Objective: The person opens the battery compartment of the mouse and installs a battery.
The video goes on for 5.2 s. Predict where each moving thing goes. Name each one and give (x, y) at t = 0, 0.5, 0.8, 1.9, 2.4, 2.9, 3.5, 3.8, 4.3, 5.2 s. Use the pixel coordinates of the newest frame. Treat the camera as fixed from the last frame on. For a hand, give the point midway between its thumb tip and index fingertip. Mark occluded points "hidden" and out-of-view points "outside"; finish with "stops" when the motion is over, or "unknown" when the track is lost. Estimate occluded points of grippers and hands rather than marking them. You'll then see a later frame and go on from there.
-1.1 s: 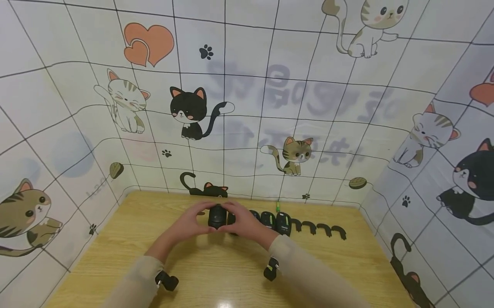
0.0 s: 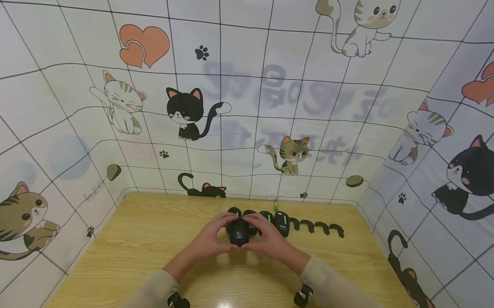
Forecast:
black wireless mouse: (239, 232) (246, 235) (246, 235) (252, 231) (251, 230) (251, 229) (252, 231) (253, 238) (253, 242) (253, 245)
left hand: (242, 233) (247, 237) (249, 236) (254, 233) (253, 232) (254, 229) (256, 233) stops
right hand: (244, 233) (250, 236) (251, 236) (257, 232) (256, 232) (257, 230) (258, 231) (258, 231) (258, 229) (256, 236)

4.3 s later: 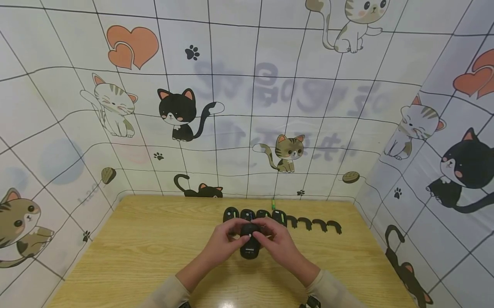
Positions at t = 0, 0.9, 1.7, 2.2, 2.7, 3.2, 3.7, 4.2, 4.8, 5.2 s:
black curved battery cover: (250, 228) (252, 231) (252, 232) (252, 232) (252, 232) (252, 229) (252, 226) (259, 220) (276, 223) (296, 221)
right hand: (254, 229) (252, 235) (253, 235) (253, 235) (252, 235) (253, 231) (255, 229) (261, 221) (279, 222) (299, 222)

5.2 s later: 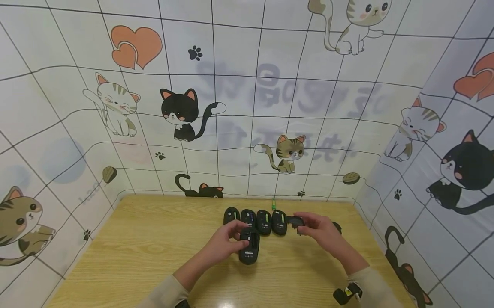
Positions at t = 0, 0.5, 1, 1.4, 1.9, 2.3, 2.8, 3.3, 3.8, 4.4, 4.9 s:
black curved battery cover: (296, 222) (318, 220) (332, 219) (342, 219) (349, 222) (350, 224) stops
right hand: (299, 222) (322, 220) (335, 219) (346, 219) (354, 222) (356, 224) (354, 224) (354, 224) (352, 220) (324, 208) (302, 201)

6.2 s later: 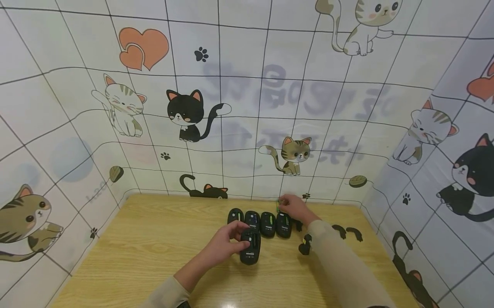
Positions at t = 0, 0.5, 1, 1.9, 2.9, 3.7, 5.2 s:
green and gold battery: (278, 206) (278, 206) (279, 206) (281, 204) (273, 208) (264, 222) (256, 238)
right hand: (282, 204) (280, 205) (281, 205) (285, 201) (276, 204) (269, 219) (260, 234)

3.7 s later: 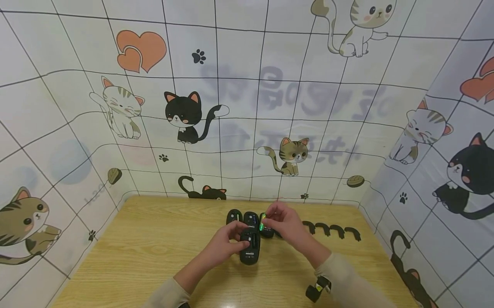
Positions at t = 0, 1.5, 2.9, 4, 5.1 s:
green and gold battery: (262, 222) (255, 238) stops
right hand: (267, 219) (258, 234) (260, 238) (258, 232) (258, 231)

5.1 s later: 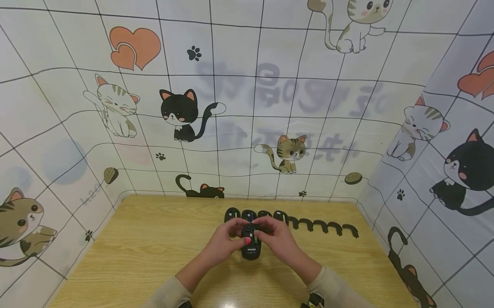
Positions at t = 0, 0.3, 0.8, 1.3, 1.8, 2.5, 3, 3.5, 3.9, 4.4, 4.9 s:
black wireless mouse: (251, 242) (251, 242) (252, 242) (250, 241) (247, 237) (248, 235) (240, 234) (226, 227) (220, 223) (215, 218) (213, 218)
green and gold battery: (255, 236) (256, 236) (256, 236) (255, 234) (252, 232) (253, 229) (244, 228) (231, 221) (224, 217) (219, 213) (217, 213)
left hand: (253, 233) (253, 234) (254, 233) (252, 231) (250, 227) (251, 232) (243, 234) (230, 229) (222, 225) (218, 219) (216, 218)
right hand: (256, 229) (256, 230) (256, 229) (255, 229) (251, 235) (251, 235) (243, 234) (230, 228) (222, 224) (216, 219) (215, 220)

